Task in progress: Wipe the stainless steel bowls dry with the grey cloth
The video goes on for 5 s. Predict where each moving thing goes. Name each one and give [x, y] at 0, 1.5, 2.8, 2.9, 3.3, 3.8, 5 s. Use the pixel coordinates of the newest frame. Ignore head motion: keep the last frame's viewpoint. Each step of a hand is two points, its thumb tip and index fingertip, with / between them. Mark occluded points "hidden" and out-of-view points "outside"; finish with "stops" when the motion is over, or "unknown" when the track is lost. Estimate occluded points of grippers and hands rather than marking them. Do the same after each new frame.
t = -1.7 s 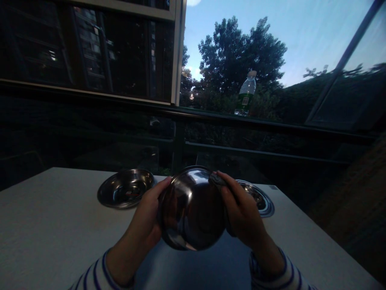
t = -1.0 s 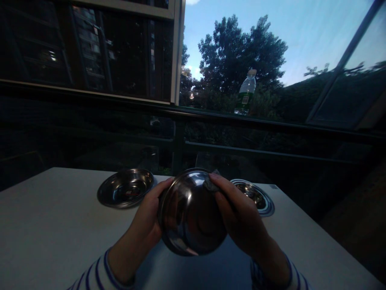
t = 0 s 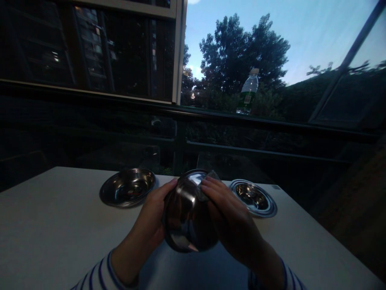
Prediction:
deep stainless steel bowl: [192, 211] [187, 199] [190, 211] [191, 211] [191, 209] [190, 203] [184, 191]
grey cloth: [210, 179] [199, 206] [202, 187] [203, 187] [210, 184] [225, 193] [205, 195]
left hand: [178, 182]/[185, 184] [170, 178]/[174, 181] [186, 184]/[191, 194] [186, 184]/[190, 195] [183, 182]/[187, 190] [167, 176]/[173, 177] [159, 171]/[169, 169]
right hand: [211, 207]/[200, 189] [178, 241]/[164, 232] [208, 207]/[197, 190] [210, 205]/[199, 189] [217, 199]/[207, 181] [229, 189]/[218, 172] [196, 234]/[181, 219]

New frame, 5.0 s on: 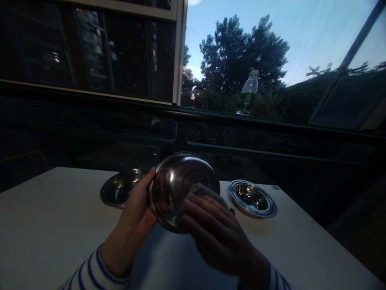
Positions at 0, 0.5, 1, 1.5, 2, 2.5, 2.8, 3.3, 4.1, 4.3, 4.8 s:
deep stainless steel bowl: [184, 192] [189, 201] [186, 201] [185, 200] [186, 201] [187, 203] [186, 201] [185, 200] [183, 200] [187, 206] [185, 205]
grey cloth: [205, 196] [205, 194] [195, 194] [201, 188] [202, 189] [201, 191] [196, 193] [191, 197] [191, 196] [195, 194] [195, 194]
left hand: [160, 172]/[170, 169] [169, 178]/[175, 179] [166, 177]/[173, 177] [166, 177]/[173, 178] [167, 177]/[174, 177] [167, 178]/[172, 180] [165, 177]/[171, 178] [164, 177]/[169, 178] [163, 177]/[169, 177] [169, 178]/[172, 181] [166, 178]/[171, 179]
right hand: [196, 234]/[182, 219] [196, 237]/[182, 214] [197, 225]/[186, 203] [205, 210]/[195, 192] [209, 207]/[199, 191] [206, 211]/[196, 194] [201, 217]/[190, 200] [195, 226]/[182, 210] [196, 224]/[183, 208] [201, 216]/[190, 199] [201, 216]/[189, 200]

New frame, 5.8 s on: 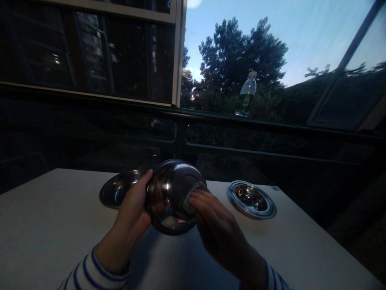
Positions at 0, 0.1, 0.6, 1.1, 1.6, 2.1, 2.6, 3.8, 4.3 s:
deep stainless steel bowl: [176, 197] [178, 198] [190, 218] [183, 198] [190, 217] [188, 200] [191, 212] [188, 214] [184, 199]
grey cloth: [192, 197] [189, 197] [204, 186] [193, 206] [203, 187] [194, 210] [216, 198] [206, 185] [192, 214]
left hand: [156, 174]/[161, 174] [158, 176]/[164, 175] [178, 184]/[184, 187] [163, 177]/[168, 180] [183, 185]/[187, 192] [173, 178]/[176, 185] [185, 186]/[188, 199] [184, 185]/[188, 199] [167, 177]/[170, 181]
right hand: [198, 218]/[187, 203] [193, 227]/[180, 210] [209, 205]/[199, 188] [179, 243]/[162, 231] [211, 202]/[201, 187] [170, 250]/[158, 240] [217, 194]/[207, 181] [212, 203]/[202, 187] [168, 254]/[156, 246]

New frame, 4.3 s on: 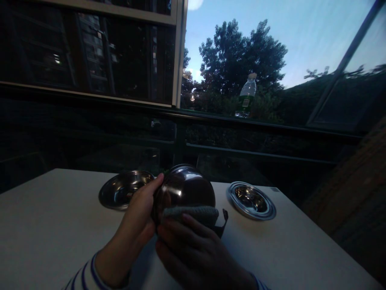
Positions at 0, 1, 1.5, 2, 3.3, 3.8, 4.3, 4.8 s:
deep stainless steel bowl: [184, 200] [180, 198] [183, 224] [182, 200] [186, 210] [190, 220] [190, 206] [195, 211]
grey cloth: [192, 215] [217, 197] [196, 192] [195, 208] [201, 188] [191, 197] [219, 199] [193, 199]
left hand: [166, 178]/[170, 182] [157, 173]/[165, 173] [184, 187]/[185, 196] [163, 180]/[169, 181] [169, 183]/[174, 182] [178, 187]/[182, 187] [169, 180]/[174, 182] [184, 187]/[185, 196]
right hand: [168, 256]/[155, 248] [222, 200]/[216, 180] [204, 226]/[190, 209] [172, 249]/[159, 238] [206, 205]/[195, 189] [198, 215]/[187, 196] [221, 189]/[213, 174] [183, 239]/[173, 216]

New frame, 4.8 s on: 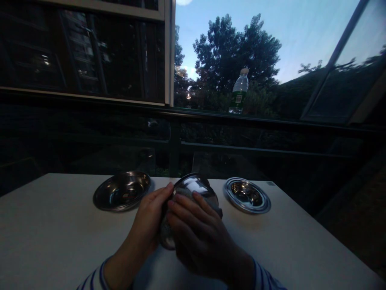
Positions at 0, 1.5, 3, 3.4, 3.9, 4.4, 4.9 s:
deep stainless steel bowl: [189, 209] [186, 203] [186, 222] [185, 218] [175, 196] [177, 201] [187, 223]
grey cloth: [187, 197] [185, 203] [196, 188] [178, 209] [210, 196] [180, 206] [184, 203]
left hand: [178, 186]/[179, 194] [168, 186]/[177, 192] [182, 190]/[187, 199] [172, 185]/[180, 202] [150, 175]/[156, 171] [157, 180]/[162, 177] [181, 191]/[187, 194]
right hand: [178, 237]/[168, 215] [173, 244]/[160, 224] [203, 198]/[192, 188] [186, 227]/[174, 208] [217, 189]/[207, 175] [183, 239]/[169, 218] [190, 221]/[180, 204]

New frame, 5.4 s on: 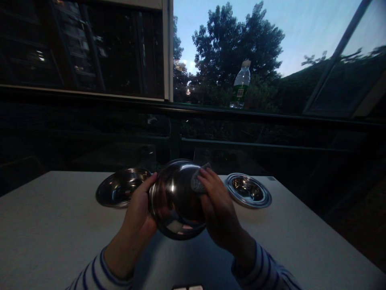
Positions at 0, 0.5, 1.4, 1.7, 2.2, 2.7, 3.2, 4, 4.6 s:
deep stainless steel bowl: [180, 199] [191, 212] [179, 202] [180, 206] [189, 211] [191, 218] [191, 221] [191, 227] [191, 227]
grey cloth: [200, 180] [179, 206] [247, 216] [245, 220] [249, 221] [254, 217] [249, 218] [185, 184] [197, 195]
left hand: [160, 177]/[166, 174] [174, 184]/[180, 183] [177, 177]/[180, 185] [180, 180]/[183, 188] [196, 199]/[199, 206] [213, 235]/[212, 236] unknown
right hand: [204, 198]/[196, 179] [188, 219]/[178, 199] [249, 206]/[241, 197] [249, 210]/[241, 201] [255, 212]/[246, 202] [264, 204]/[252, 201] [255, 204]/[245, 199] [199, 197]/[193, 176] [204, 191]/[196, 185]

